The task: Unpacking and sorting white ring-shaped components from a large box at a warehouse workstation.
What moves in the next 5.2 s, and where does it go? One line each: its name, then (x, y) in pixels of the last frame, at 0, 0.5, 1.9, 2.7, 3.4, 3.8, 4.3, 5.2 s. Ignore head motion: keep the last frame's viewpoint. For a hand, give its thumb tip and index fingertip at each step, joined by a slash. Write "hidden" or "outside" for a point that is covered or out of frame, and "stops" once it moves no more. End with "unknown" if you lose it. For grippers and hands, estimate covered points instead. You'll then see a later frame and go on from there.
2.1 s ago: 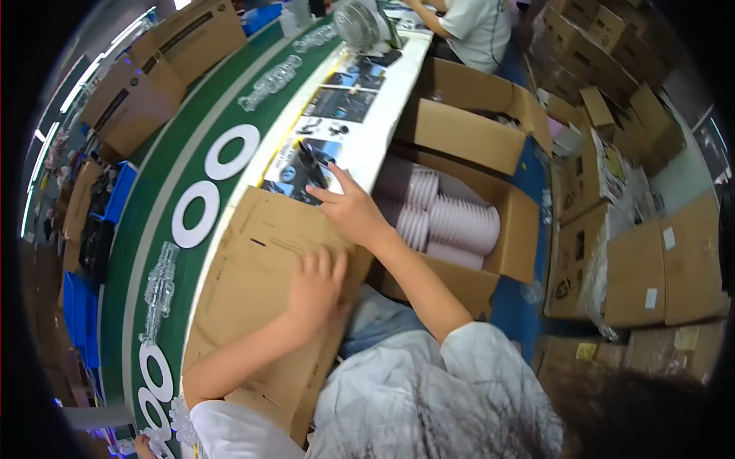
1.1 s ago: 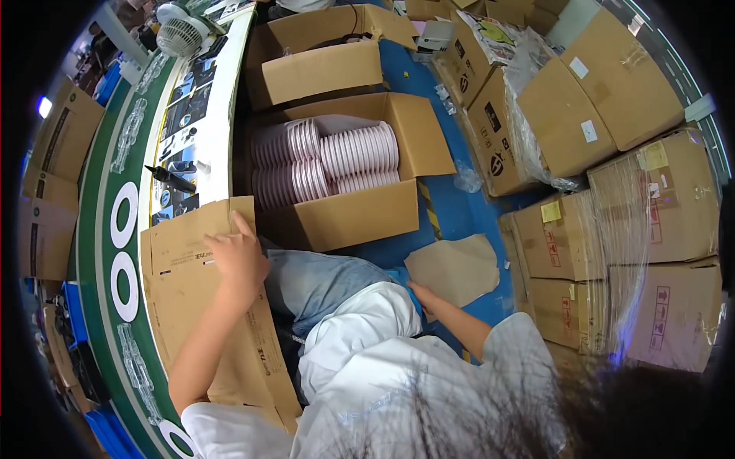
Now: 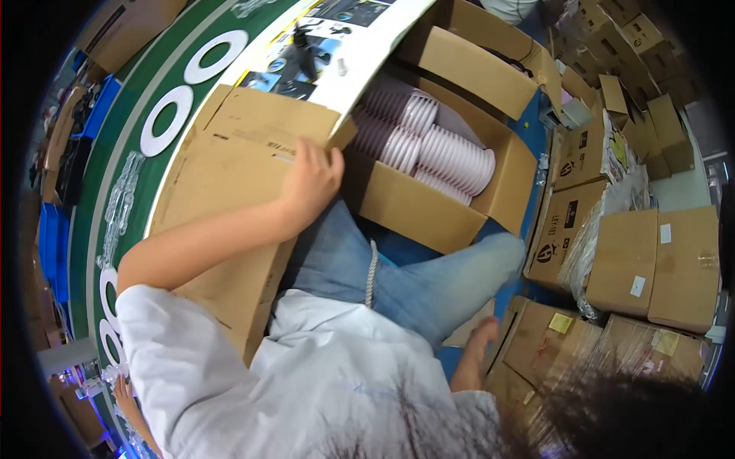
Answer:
white plastic ring: hidden hidden (407, 153) (427, 135) (422, 146) (418, 147) (426, 144) (438, 147)
white plastic ring: hidden hidden (460, 157) (480, 157) (485, 150) (484, 149) (479, 160) (478, 173)
left hand: (317, 175)/(324, 151) (318, 198)/(326, 147) (388, 142)/(400, 151) (427, 146)/(421, 145) (421, 158)/(419, 154) (416, 151)/(413, 152) (422, 156)/(416, 155) (435, 160)/(430, 160)
right hand: (479, 312)/(477, 310) (423, 162)/(420, 161) (470, 163)/(460, 159) (492, 167)/(481, 155) (475, 164)/(477, 160) (471, 164)/(474, 160) (483, 167)/(482, 167) (495, 174)/(486, 169)

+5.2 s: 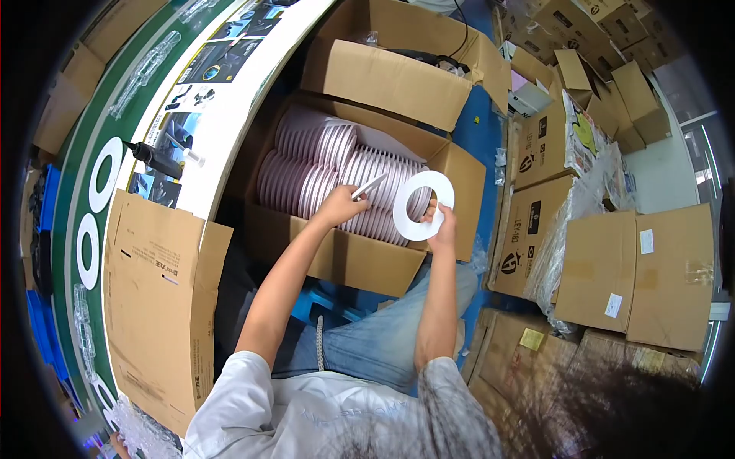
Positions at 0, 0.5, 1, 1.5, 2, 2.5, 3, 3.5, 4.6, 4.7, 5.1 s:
white plastic ring: (369, 186) (364, 183) (355, 178) (356, 184) (342, 188) (363, 154) (382, 182) (359, 147) (363, 189) (366, 190) (374, 204)
white plastic ring: (423, 205) (434, 189) (380, 193) (382, 199) (367, 198) (387, 198) (382, 202) (386, 203) (366, 189) (369, 190) (376, 204)
left hand: (365, 202)/(361, 201) (365, 197)/(361, 199) (355, 194)/(342, 188) (348, 200)/(341, 195) (346, 203)/(340, 203) (353, 177)/(345, 168) (361, 203)/(360, 194) (353, 192)/(351, 187) (335, 185)/(349, 184) (342, 189)/(354, 186) (360, 204)/(363, 198)
right hand: (443, 204)/(432, 198) (422, 201)/(428, 196) (397, 200)/(400, 197) (397, 208)/(398, 211) (382, 219)/(385, 211) (381, 215)/(382, 213) (381, 210)/(383, 209) (384, 206)/(386, 205) (388, 198)/(401, 182) (390, 198)/(404, 181) (392, 198)/(389, 191)

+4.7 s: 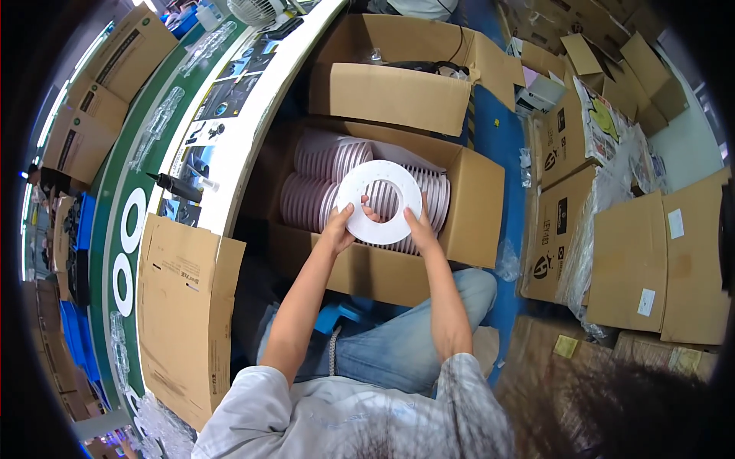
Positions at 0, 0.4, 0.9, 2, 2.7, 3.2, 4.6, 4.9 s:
white plastic ring: (378, 202) (388, 214) (302, 173) (179, 175) (165, 182) stops
white plastic ring: (381, 202) (390, 214) (305, 172) (180, 176) (166, 182) stops
white plastic ring: hidden hidden hidden hidden hidden (342, 216) (351, 208) (356, 210)
left hand: (350, 203)/(364, 199) (369, 216)/(373, 209) (262, 180)/(247, 155) (165, 188)/(155, 193) (346, 206)/(342, 201) (334, 228)/(336, 222) (341, 205)/(350, 209) (349, 211)/(354, 214)
right hand: (403, 208)/(417, 190) (404, 207)/(403, 201) (396, 205)/(377, 199) (393, 222)/(390, 222) (387, 224)/(386, 218) (390, 225)/(387, 227) (429, 206)/(408, 205) (429, 208)/(409, 201)

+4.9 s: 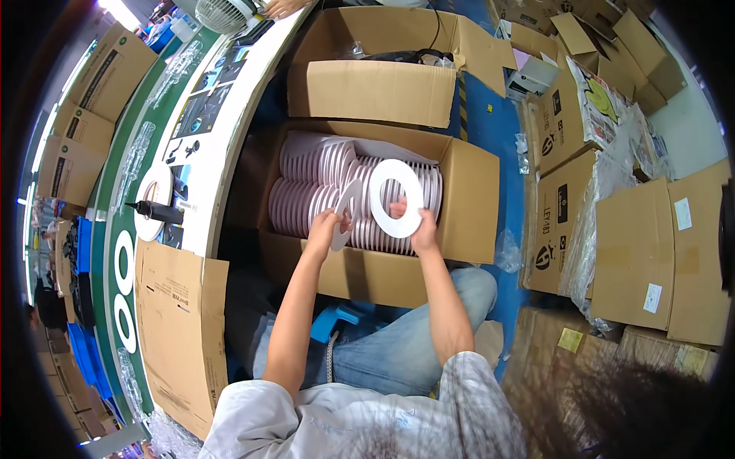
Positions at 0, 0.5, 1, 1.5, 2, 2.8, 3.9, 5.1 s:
white plastic ring: (346, 213) (362, 202) (374, 191) (357, 193) (343, 188) (366, 201) (362, 169) (355, 193)
white plastic ring: (396, 199) (394, 198) (390, 185) (382, 203) (394, 199) (389, 230) (386, 210) (402, 213)
left hand: (338, 215)/(345, 217) (364, 223)/(358, 220) (362, 195)/(353, 195) (354, 203)/(344, 200) (342, 206)/(333, 202) (353, 214)/(351, 209) (353, 202)/(348, 197) (359, 221)/(350, 216)
right hand: (423, 206)/(401, 200) (397, 214)/(394, 212) (426, 172)/(425, 170) (425, 195)/(432, 190) (387, 221)/(390, 221) (388, 222)/(386, 223) (385, 216)/(386, 220) (396, 214)/(401, 222)

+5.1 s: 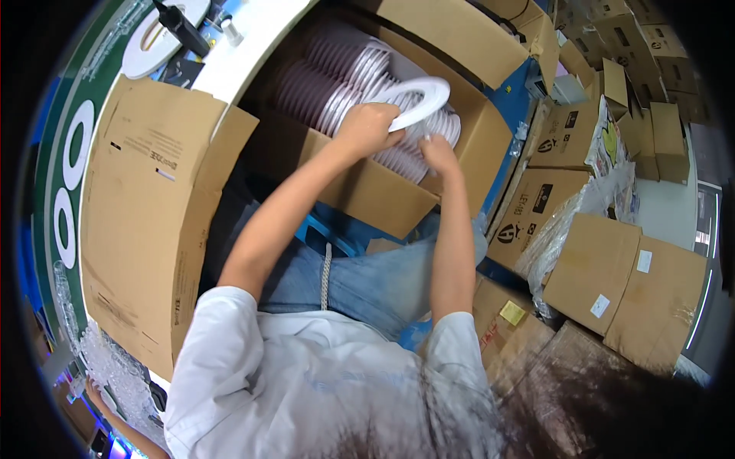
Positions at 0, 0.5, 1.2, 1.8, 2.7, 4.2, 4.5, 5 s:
white plastic ring: (408, 104) (373, 133) (409, 145) outside (155, 28) stops
white plastic ring: (427, 142) (414, 134) (412, 145) outside (157, 30) stops
left hand: (398, 133)/(391, 123) (354, 114)/(367, 124) (396, 142)/(399, 143) outside (142, 43)/(127, 55) (342, 124)/(331, 122) (337, 131)/(321, 131) (354, 130)/(344, 134)
right hand: (422, 140)/(421, 150) (442, 152)/(430, 134) (407, 151)/(420, 140) (410, 136)/(398, 128) (378, 152)/(372, 148) (394, 140)/(393, 129) (388, 146)/(379, 142) (377, 127)/(366, 132)

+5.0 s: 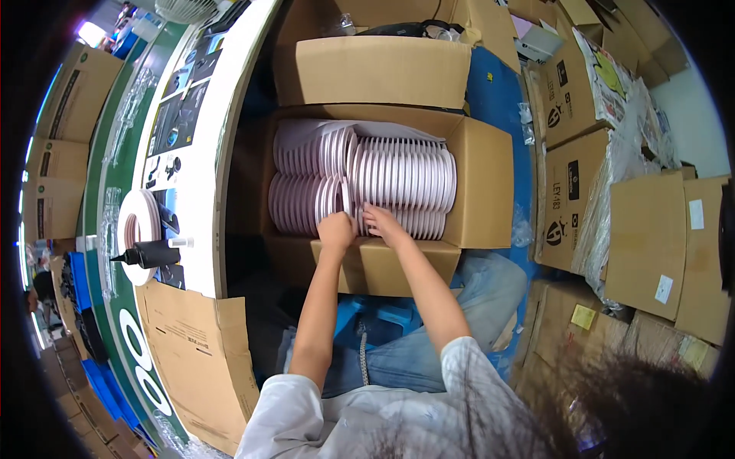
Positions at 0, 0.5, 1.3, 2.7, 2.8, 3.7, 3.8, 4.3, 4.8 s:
white plastic ring: (346, 201) (385, 208) (355, 203) (345, 209) (340, 221) (350, 223) (352, 213) (365, 201) (364, 214)
white plastic ring: hidden (395, 204) (418, 205) (424, 183) (423, 181) (436, 191) (435, 186) (438, 197) (427, 190)
left hand: (350, 217)/(344, 223) (399, 223)/(389, 211) (327, 204)/(346, 201) (331, 222)/(342, 209) (330, 228)/(339, 214) (364, 227)/(356, 221) (366, 227)/(359, 221) (373, 222)/(364, 211) (368, 221)/(363, 215)
right hand: (369, 203)/(362, 211) (404, 200)/(392, 205) (443, 197)/(424, 196) (425, 221)/(425, 194) (421, 219)/(428, 187) (430, 201)/(431, 194) (434, 200)/(436, 194) (436, 198)/(432, 191) (431, 193)/(428, 194)

